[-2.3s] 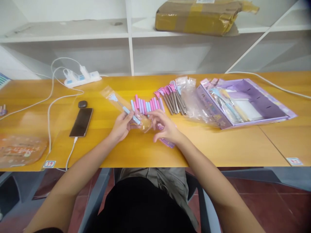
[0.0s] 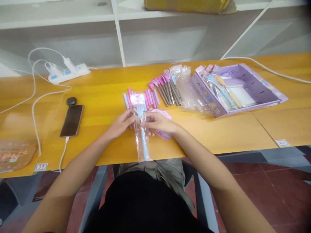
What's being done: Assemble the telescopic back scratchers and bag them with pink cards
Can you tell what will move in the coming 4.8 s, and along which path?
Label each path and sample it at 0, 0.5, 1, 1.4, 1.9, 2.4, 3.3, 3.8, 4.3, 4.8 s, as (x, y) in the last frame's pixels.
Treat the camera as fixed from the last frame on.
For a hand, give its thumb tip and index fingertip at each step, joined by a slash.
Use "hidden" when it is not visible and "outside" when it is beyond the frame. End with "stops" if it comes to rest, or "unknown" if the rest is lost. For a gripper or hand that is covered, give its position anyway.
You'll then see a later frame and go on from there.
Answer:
blue back scratcher: (143, 135) (137, 147) (137, 155) (135, 160) (135, 163) stops
clear plastic bag: (142, 131) (136, 145) (136, 151) (135, 156) (135, 159) stops
pink card: hidden (150, 115) (152, 111) (154, 112) (136, 116) (137, 114) (137, 117) (137, 120) (136, 125) (135, 126)
left hand: (135, 118)/(135, 119) (130, 109)/(128, 116) (135, 114)/(128, 122) (131, 112)/(128, 125) (131, 113)/(133, 123) (140, 126)/(139, 121) (140, 126)/(140, 119) (139, 125)/(139, 122) (139, 122)/(139, 123) (137, 119)/(139, 122)
right hand: (136, 127)/(138, 125) (149, 117)/(152, 113) (154, 112)/(157, 109) (153, 108)/(158, 109) (138, 118)/(143, 116) (141, 115)/(145, 114) (141, 117)/(141, 116) (141, 119)/(139, 118) (141, 123)/(137, 122) (138, 118)/(139, 114)

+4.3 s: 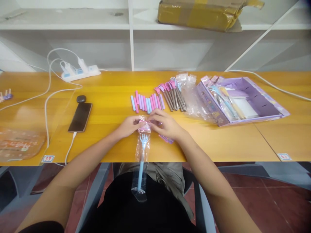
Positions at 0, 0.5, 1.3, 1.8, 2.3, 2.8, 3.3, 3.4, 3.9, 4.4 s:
blue back scratcher: (142, 162) (142, 162) (146, 160) (145, 160) (149, 157) (153, 125) (221, 100) (223, 99) (228, 101) (228, 101)
clear plastic bag: (142, 159) (142, 159) (146, 158) (146, 158) (149, 154) (151, 122) (221, 98) (222, 96) (227, 98) (227, 98)
pink card: (144, 126) (144, 127) (144, 123) (145, 123) (147, 121) (132, 97) (217, 79) (219, 78) (220, 76) (220, 76)
left hand: (147, 123)/(147, 124) (147, 120)/(147, 123) (149, 128)/(145, 126) (148, 127)/(146, 127) (151, 133)/(149, 122) (139, 111)/(137, 107) (138, 120)/(138, 119) (133, 117)/(135, 116) (131, 108)/(134, 107) (132, 111)/(130, 110)
right hand: (150, 124)/(146, 123) (147, 120)/(148, 116) (149, 120)/(148, 116) (147, 125)/(146, 118) (150, 121)/(150, 115) (151, 136)/(153, 132) (224, 100)/(225, 104) (224, 106)/(226, 108) (187, 94)/(184, 94) (185, 98)/(183, 98)

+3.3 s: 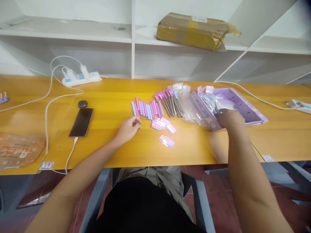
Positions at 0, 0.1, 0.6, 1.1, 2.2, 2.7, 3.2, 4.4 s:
blue handle grip: (134, 109) (134, 109) (133, 108) (129, 110) (130, 112) (129, 112) (128, 111) (148, 120)
telescopic rod with blue claw: hidden hidden hidden (178, 103) (175, 100) (176, 100) (178, 99) (182, 112)
left hand: (140, 125)/(140, 124) (135, 122)/(137, 121) (133, 114)/(135, 113) (134, 116)/(131, 116) (131, 118)/(129, 114) (131, 118)/(129, 113) (130, 117)/(128, 110) (143, 121)/(145, 121)
right hand: (216, 108)/(217, 111) (217, 113)/(218, 115) (184, 101)/(181, 101) (182, 105)/(180, 105) (176, 106)/(177, 105) (177, 108)/(178, 104) (179, 107)/(180, 105) (173, 107)/(169, 110)

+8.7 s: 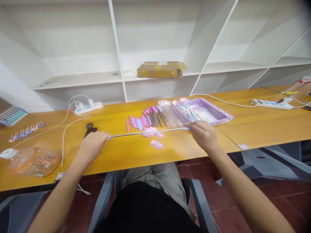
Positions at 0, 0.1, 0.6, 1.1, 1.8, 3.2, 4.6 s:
blue handle grip: (105, 137) (100, 139) (102, 147) (109, 154) (141, 145) (90, 145) (108, 144)
telescopic rod with blue claw: (150, 132) (152, 134) (159, 140) (161, 148) (155, 140) (155, 141) (161, 137)
left hand: (110, 138)/(108, 140) (103, 140)/(102, 142) (106, 150)/(103, 149) (110, 156)/(111, 155) (140, 147)/(141, 144) (95, 146)/(96, 147) (109, 145)/(111, 144)
right hand: (188, 127)/(183, 128) (200, 126)/(194, 127) (208, 133)/(205, 133) (207, 145)/(204, 141) (170, 137)/(162, 136) (216, 139)/(208, 135) (206, 132)/(205, 132)

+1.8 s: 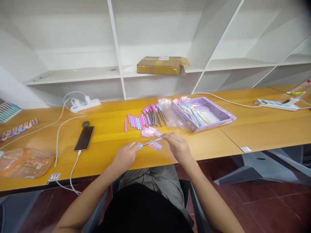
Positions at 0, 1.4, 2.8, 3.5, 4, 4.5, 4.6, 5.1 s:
blue handle grip: (138, 147) (83, 148) (103, 145) (134, 143) (133, 146) (124, 145) (113, 141) (93, 147)
telescopic rod with blue claw: (154, 141) (153, 143) (160, 138) (150, 142) (147, 145) (144, 144) (147, 141) (153, 145)
left hand: (138, 149)/(139, 145) (89, 148)/(91, 148) (105, 146)/(107, 144) (135, 144)/(137, 144) (134, 147)/(133, 148) (126, 147)/(123, 148) (113, 144)/(111, 146) (94, 148)/(91, 151)
right hand: (169, 138)/(161, 137) (219, 142)/(210, 137) (207, 133)/(206, 133) (159, 144)/(156, 143) (153, 145)/(152, 144) (159, 145)/(155, 142) (176, 141)/(171, 139) (206, 143)/(200, 141)

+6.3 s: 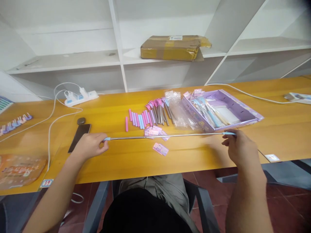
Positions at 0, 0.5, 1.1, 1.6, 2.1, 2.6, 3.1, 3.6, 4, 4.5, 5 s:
blue handle grip: (104, 139) (131, 129) (128, 128) (131, 130) (130, 129) (139, 132) (159, 126) (150, 133) (149, 136) (144, 133) (137, 130)
telescopic rod with blue claw: (172, 135) (153, 118) (140, 118) (140, 116) (138, 113) (146, 117) (164, 105) (137, 128) (134, 130) (128, 125) (117, 121)
clear plastic bag: hidden hidden (176, 107) (178, 110) (188, 91) (136, 126) (105, 115) (100, 122) (109, 120) (109, 117) (107, 118)
left hand: (106, 141)/(104, 143) (131, 131)/(131, 135) (129, 130)/(131, 131) (131, 131)/(132, 127) (132, 130)/(135, 130) (146, 139)/(143, 142) (123, 122)/(125, 125) (113, 117)/(114, 124) (123, 122)/(123, 125) (125, 123)/(125, 124) (114, 117)/(117, 120)
right hand: (226, 135)/(222, 133) (171, 117)/(167, 118) (166, 111)/(167, 114) (181, 110)/(181, 109) (180, 102)/(177, 105) (144, 125)/(144, 132) (159, 114)/(156, 107) (143, 132)/(140, 131) (142, 134)/(139, 125) (143, 133)/(141, 127) (144, 136)/(142, 131)

